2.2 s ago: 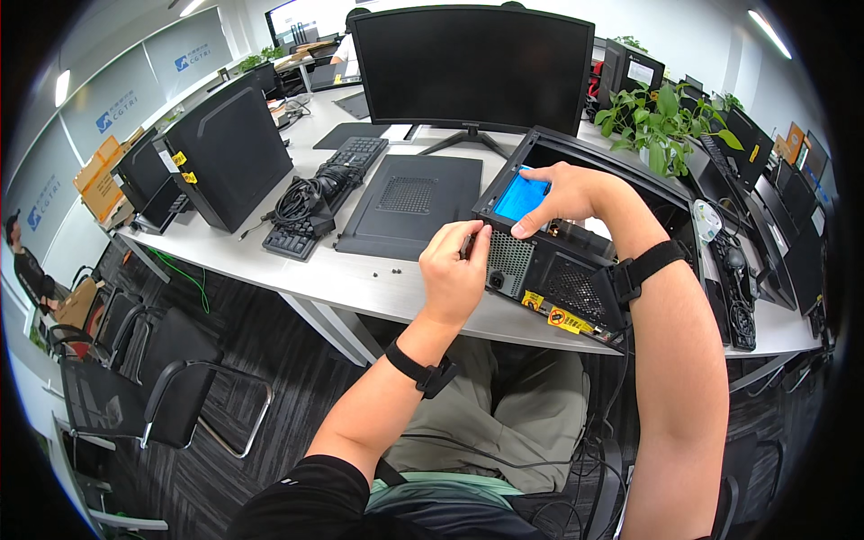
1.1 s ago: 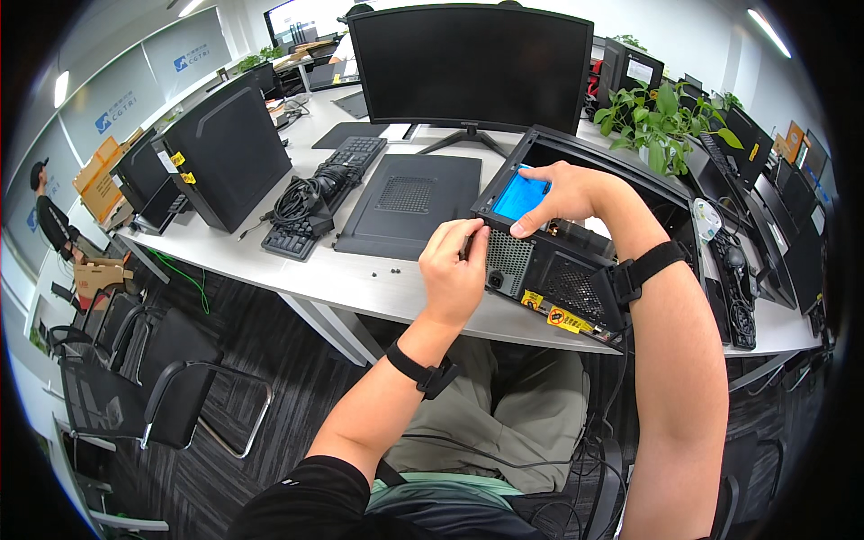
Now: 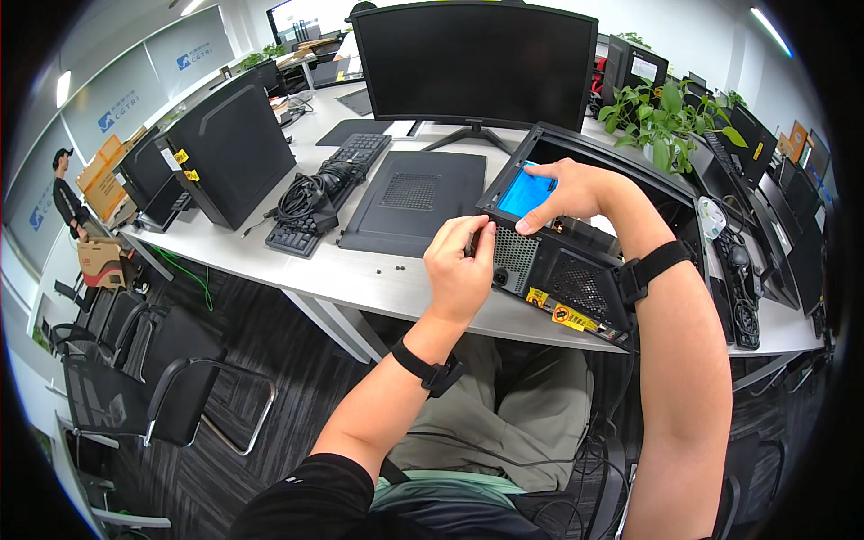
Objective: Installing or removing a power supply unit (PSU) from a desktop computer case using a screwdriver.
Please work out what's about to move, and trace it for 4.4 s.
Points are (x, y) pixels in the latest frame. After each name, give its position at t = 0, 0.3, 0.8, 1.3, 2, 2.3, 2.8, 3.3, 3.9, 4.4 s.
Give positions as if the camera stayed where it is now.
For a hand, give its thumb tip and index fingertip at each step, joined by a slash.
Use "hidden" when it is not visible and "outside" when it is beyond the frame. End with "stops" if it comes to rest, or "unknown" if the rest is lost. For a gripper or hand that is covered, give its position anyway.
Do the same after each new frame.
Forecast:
black-handled screwdriver: (473, 244) (472, 246) (469, 243) (462, 243) (461, 242) (473, 243) (465, 240) (443, 252) (466, 312) (464, 289)
left hand: (491, 224)/(486, 219) (490, 224)/(486, 217) (493, 225)/(487, 221) (493, 228)/(487, 222) (493, 228)/(485, 223) (492, 225)/(486, 221) (492, 225)/(486, 221) (442, 225)/(463, 224) (467, 313)/(486, 335) (453, 295)/(478, 306)
right hand: (527, 237)/(534, 173) (526, 237)/(534, 172) (527, 239)/(535, 174) (527, 238)/(536, 175) (527, 238)/(536, 175) (526, 237)/(536, 175) (527, 238)/(536, 175) (527, 238)/(536, 174) (532, 245)/(542, 177) (539, 256)/(546, 182)

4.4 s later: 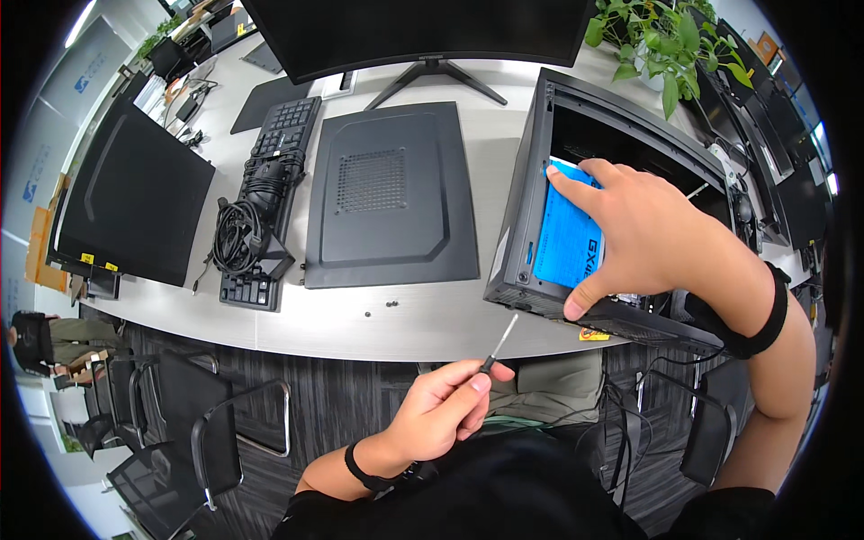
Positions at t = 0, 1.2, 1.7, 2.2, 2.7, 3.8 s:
black-handled screwdriver: (490, 360) (494, 345) (493, 349) (481, 346) (486, 336) (485, 330)
left hand: (482, 378)/(509, 376) (486, 356)/(513, 361) (495, 354)/(493, 348) (466, 341)/(502, 343) (484, 340)/(495, 325) (482, 331)/(514, 319)
right hand: (581, 317)/(573, 181) (579, 315)/(570, 176) (579, 318)/(570, 179) (573, 317)/(565, 174) (568, 312)/(566, 172) (563, 308)/(563, 174)

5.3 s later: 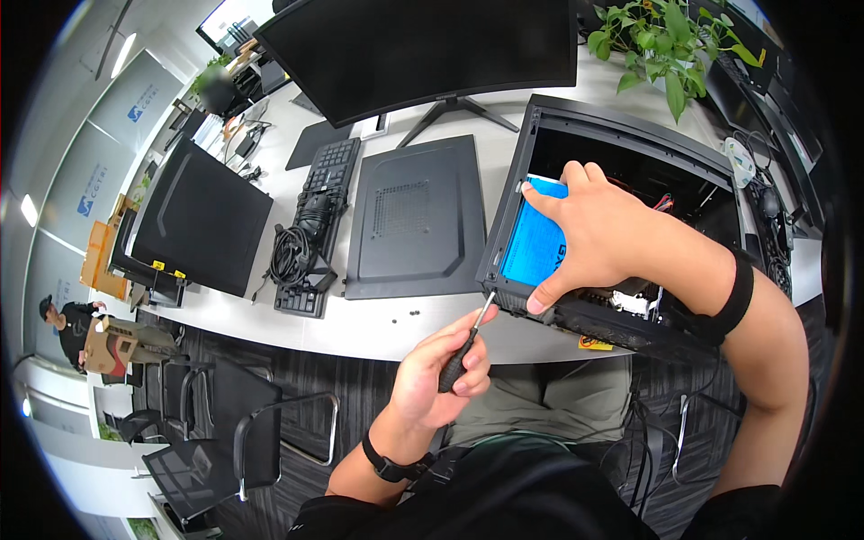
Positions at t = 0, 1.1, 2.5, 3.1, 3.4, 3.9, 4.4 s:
black-handled screwdriver: (468, 339) (469, 339) (467, 333) (470, 328) (466, 338) (477, 322) (469, 332)
left hand: (458, 328)/(493, 307) (459, 322)/(493, 328) (465, 324)/(487, 317) (467, 337)/(478, 307) (460, 338)/(485, 311) (474, 336)/(481, 322) (471, 331)/(464, 330)

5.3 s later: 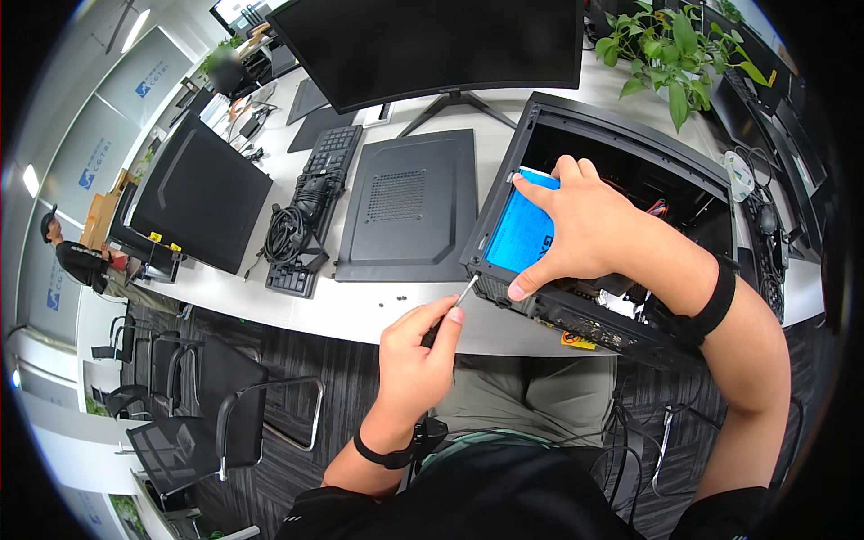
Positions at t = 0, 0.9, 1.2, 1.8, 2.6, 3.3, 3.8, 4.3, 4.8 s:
black-handled screwdriver: (450, 312) (452, 324) (461, 317) (464, 316) (467, 309) (469, 305) (467, 301) (470, 298) (409, 335)
power supply with blue label: (521, 229) (524, 228) (525, 228) (542, 232) (556, 225) (559, 221) (558, 219) (555, 212) (565, 218)
left hand: (457, 314)/(456, 298) (434, 319)/(467, 310) (455, 323)/(474, 345) (464, 325)/(464, 340) (469, 325)/(464, 334) (472, 318)/(462, 327) (464, 317)/(457, 332) (470, 318)/(460, 329) (416, 345)/(406, 342)
right hand: (522, 300)/(534, 181) (526, 296)/(535, 180) (522, 296)/(536, 182) (531, 300)/(540, 182) (538, 295)/(550, 169) (536, 291)/(554, 167) (535, 289)/(553, 168) (535, 279)/(553, 162) (552, 307)/(553, 179)

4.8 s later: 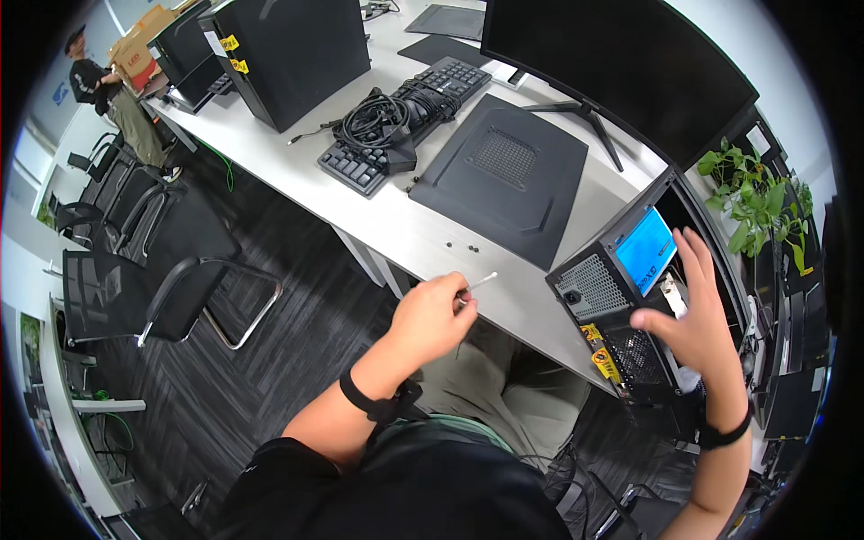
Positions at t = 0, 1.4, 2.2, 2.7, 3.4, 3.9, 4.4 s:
black-handled screwdriver: (468, 289) (479, 263) (550, 390) (535, 390) (555, 515) (537, 537) outside
small screw: (494, 274) (500, 247) (566, 408) hidden hidden hidden hidden
left hand: (471, 302)/(461, 294) (488, 275)/(488, 275) (556, 406)/(556, 402) (556, 405)/(564, 394) outside/(583, 523) outside/(571, 536) outside
right hand: (632, 327)/(679, 235) (683, 370)/(698, 366) (560, 420)/(565, 409) (686, 430)/(687, 424) (729, 521)/(729, 520) unknown

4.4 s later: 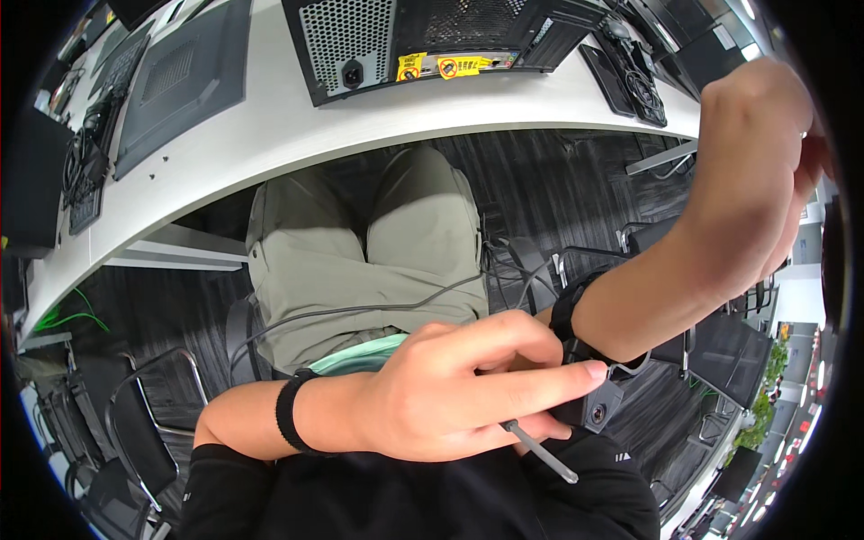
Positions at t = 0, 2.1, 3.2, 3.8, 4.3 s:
black-handled screwdriver: (529, 443) (443, 443) outside (426, 91) (514, 70)
power supply with blue label: (346, 35) (346, 35) (346, 35) (346, 35) outside
left hand: (550, 431)/(595, 372) (470, 381)/(503, 385) outside/(367, 7) (414, 87)/(397, 73) outside

